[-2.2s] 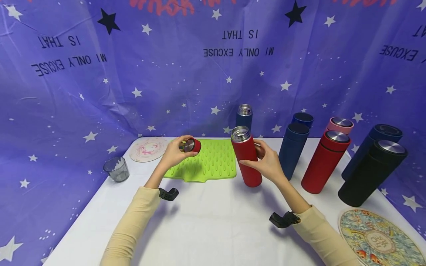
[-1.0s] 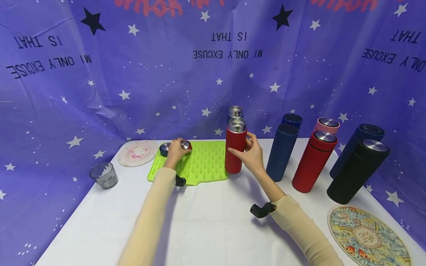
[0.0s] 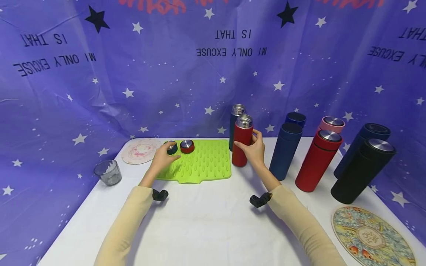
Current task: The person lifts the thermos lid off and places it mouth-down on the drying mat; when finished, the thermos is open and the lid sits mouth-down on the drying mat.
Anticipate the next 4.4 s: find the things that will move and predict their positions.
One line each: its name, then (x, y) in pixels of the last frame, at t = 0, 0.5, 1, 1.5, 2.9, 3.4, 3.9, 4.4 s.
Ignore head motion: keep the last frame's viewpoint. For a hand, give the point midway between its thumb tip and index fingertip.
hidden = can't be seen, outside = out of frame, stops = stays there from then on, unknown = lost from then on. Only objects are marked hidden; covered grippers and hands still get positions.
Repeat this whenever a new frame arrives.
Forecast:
matte blue thermos body: (284, 156) (284, 156) (284, 156) (284, 156) (284, 157) (283, 157) (271, 157) (253, 161)
matte blue thermos lid with black top: (291, 131) (291, 131) (291, 131) (291, 131) (291, 131) (290, 131) (276, 127) (247, 130)
left hand: (176, 150) (161, 165) (162, 170) (161, 170) (162, 170) (163, 168) (180, 156) (206, 145)
right hand: (243, 135) (241, 134) (242, 138) (256, 146) (289, 145) (286, 146) (276, 145) (252, 150)

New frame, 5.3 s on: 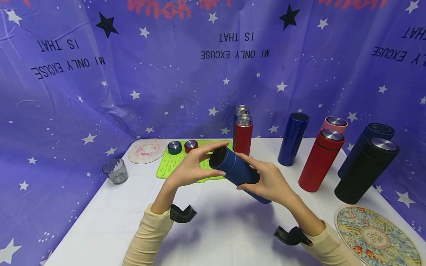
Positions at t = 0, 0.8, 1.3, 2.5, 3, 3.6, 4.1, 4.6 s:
matte blue thermos body: (246, 177) (247, 173) (247, 170) (250, 173) (251, 169) (252, 167) (252, 171) (252, 167)
left hand: (224, 159) (224, 160) (225, 160) (227, 170) (228, 164) (226, 161) (226, 167) (227, 163)

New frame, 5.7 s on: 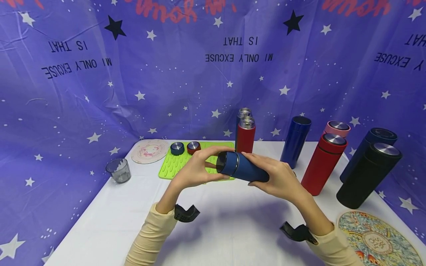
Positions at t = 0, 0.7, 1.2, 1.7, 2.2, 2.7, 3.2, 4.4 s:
matte blue thermos body: (255, 170) (255, 168) (255, 168) (255, 166) (254, 165) (254, 160) (255, 165) (251, 158)
matte blue thermos lid with black top: (227, 163) (227, 160) (227, 162) (226, 156) (224, 156) (214, 149) (211, 147) (211, 145)
left hand: (229, 165) (229, 162) (228, 163) (228, 158) (227, 156) (216, 150) (212, 148) (211, 144)
right hand: (246, 171) (247, 169) (246, 169) (247, 167) (246, 166) (252, 161) (251, 157) (251, 152)

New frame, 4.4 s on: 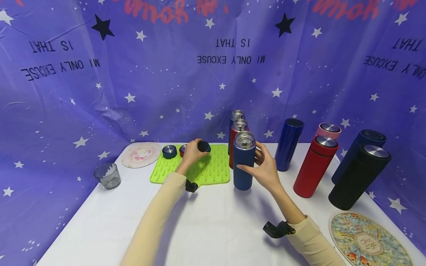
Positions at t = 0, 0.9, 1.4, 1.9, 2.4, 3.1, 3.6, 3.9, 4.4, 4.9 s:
left hand: (204, 146) (204, 150) (200, 156) (181, 162) (164, 168) (164, 174) stops
right hand: (244, 155) (245, 154) (244, 153) (242, 150) (243, 151) (271, 136) (288, 135) stops

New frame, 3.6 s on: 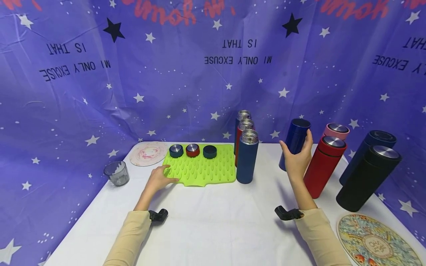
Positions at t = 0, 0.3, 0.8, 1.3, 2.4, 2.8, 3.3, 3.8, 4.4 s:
glossy blue thermos body: (294, 146) (294, 146) (294, 146) (294, 147) (275, 153) (263, 164) (251, 187) (252, 204) (263, 199)
glossy blue thermos lid: (300, 125) (300, 125) (301, 124) (300, 125) (277, 120) (258, 131) (229, 158) (224, 175) (229, 180)
left hand: (172, 173) (172, 173) (172, 173) (172, 173) (201, 157) (219, 150) (224, 159) (228, 178) (230, 181)
right hand: (294, 135) (295, 139) (297, 138) (297, 137) (279, 140) (265, 151) (244, 174) (241, 187) (247, 185)

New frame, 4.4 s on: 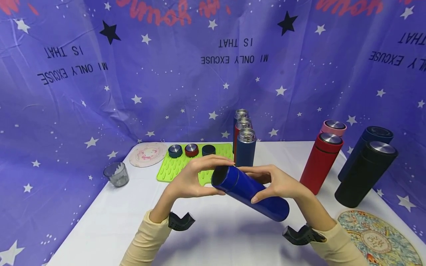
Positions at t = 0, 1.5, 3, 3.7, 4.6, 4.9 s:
glossy blue thermos body: (257, 197) (249, 176) (247, 179) (248, 178) (252, 187) (252, 186)
glossy blue thermos lid: (224, 178) (221, 165) (220, 171) stops
left hand: (227, 179) (223, 163) (218, 171) (219, 172) (224, 175) (223, 174)
right hand: (244, 184) (238, 177) (238, 181) stops

